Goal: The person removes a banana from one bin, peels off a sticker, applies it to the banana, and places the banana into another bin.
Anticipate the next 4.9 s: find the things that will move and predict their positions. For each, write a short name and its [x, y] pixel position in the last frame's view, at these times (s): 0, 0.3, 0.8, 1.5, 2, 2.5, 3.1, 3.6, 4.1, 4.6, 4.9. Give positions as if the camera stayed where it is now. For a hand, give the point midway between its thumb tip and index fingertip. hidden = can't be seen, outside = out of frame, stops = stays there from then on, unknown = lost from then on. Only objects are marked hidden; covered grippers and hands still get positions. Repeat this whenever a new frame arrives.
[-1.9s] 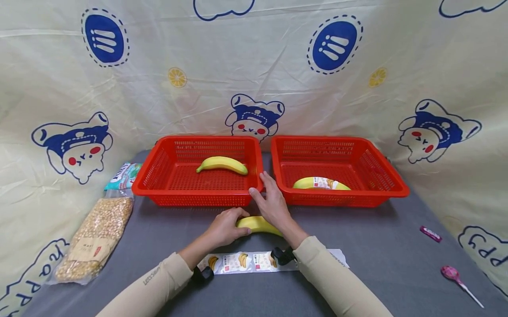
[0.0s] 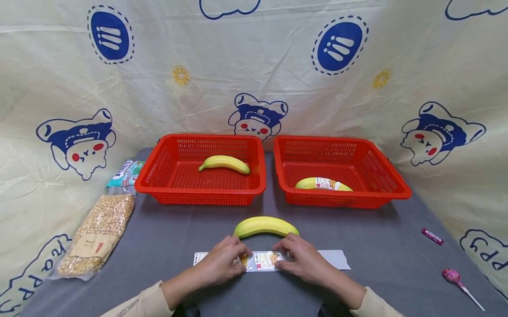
white sticker with banana picture: [268, 261] [268, 261] [268, 261] [268, 261] [267, 260] [281, 270] [276, 247] [271, 246] [269, 233] [268, 222] [268, 222]
left hand: [257, 260] [257, 261] [257, 261] [258, 261] [257, 261] [257, 261] [274, 241] [271, 246] [268, 231] [270, 220] [269, 220]
right hand: [282, 256] [282, 257] [282, 260] [284, 257] [286, 259] [289, 264] [291, 245] [288, 244] [285, 232] [285, 223] [285, 223]

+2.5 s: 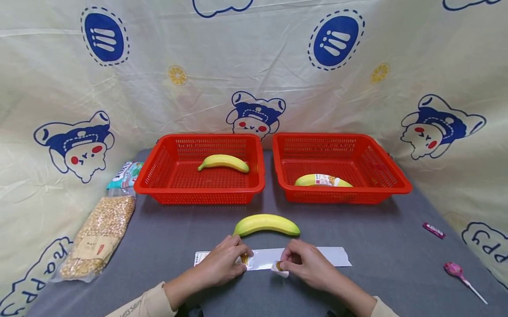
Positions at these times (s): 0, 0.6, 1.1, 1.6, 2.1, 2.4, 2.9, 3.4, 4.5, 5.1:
white sticker with banana picture: [280, 268] [275, 245] [270, 244] [268, 232] [267, 221] stops
left hand: [257, 259] [273, 239] [271, 244] [267, 229] [269, 218] [269, 219] [268, 219] [268, 221] stops
right hand: [289, 262] [291, 242] [288, 242] [285, 229] [285, 220] [285, 220] [285, 222] [284, 223] [281, 225] [274, 228]

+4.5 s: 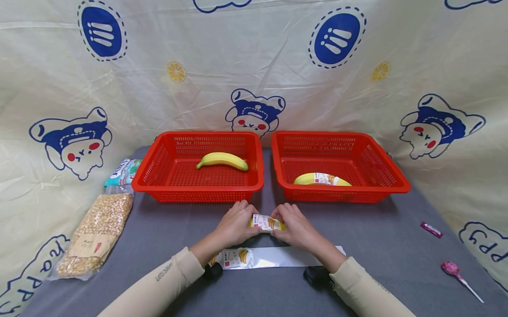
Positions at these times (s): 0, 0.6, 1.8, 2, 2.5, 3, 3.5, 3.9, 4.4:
left hand: [268, 222] [267, 223] [265, 224] [264, 224] [264, 224] [264, 224] [269, 223] [270, 227] [258, 226]

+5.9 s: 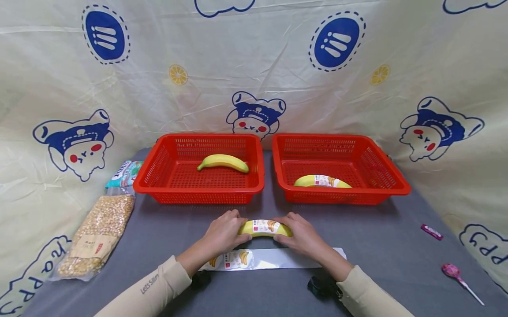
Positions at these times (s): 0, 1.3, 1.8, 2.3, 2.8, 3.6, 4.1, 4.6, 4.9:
yellow banana with green tip: [264, 228] hidden [264, 228] [264, 228] [281, 209] [331, 168] [331, 177] [317, 173] [319, 176]
white sticker with banana picture: [265, 226] hidden [266, 226] [266, 226] [280, 206] [329, 165] [332, 175] [321, 170] [321, 173]
right hand: [282, 229] [321, 204] [345, 192] stops

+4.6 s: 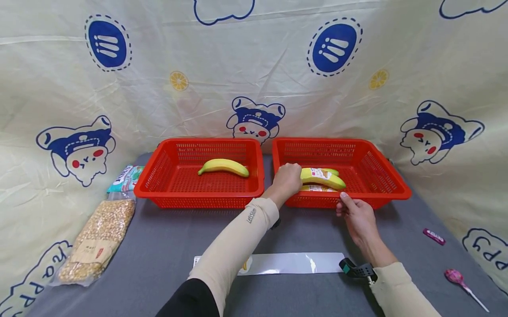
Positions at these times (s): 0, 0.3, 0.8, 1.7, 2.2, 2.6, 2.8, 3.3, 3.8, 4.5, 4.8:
left hand: [309, 177] [311, 182] [310, 180] [286, 159] [246, 140] [224, 132] [218, 133] [215, 143] [221, 156] [223, 163] [221, 158]
right hand: [346, 195] [346, 195] [345, 195] [328, 201] [281, 197] [267, 185] [266, 184] [265, 187] [265, 191] stops

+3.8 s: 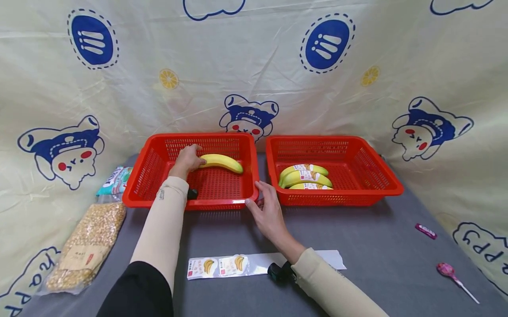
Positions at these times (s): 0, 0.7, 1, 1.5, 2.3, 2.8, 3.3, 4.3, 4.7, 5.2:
yellow banana with green stem: [218, 160] [219, 163] [218, 159] [218, 138] [211, 168] [212, 222] [250, 229] [261, 232] stops
left hand: [214, 156] [216, 163] [214, 158] [213, 138] [201, 173] [204, 225] [241, 231] [255, 230] [240, 234] [230, 259]
right hand: [259, 191] [260, 192] [259, 191] [260, 189] [260, 186] [259, 186] [260, 186] [261, 186] [265, 206] [254, 255]

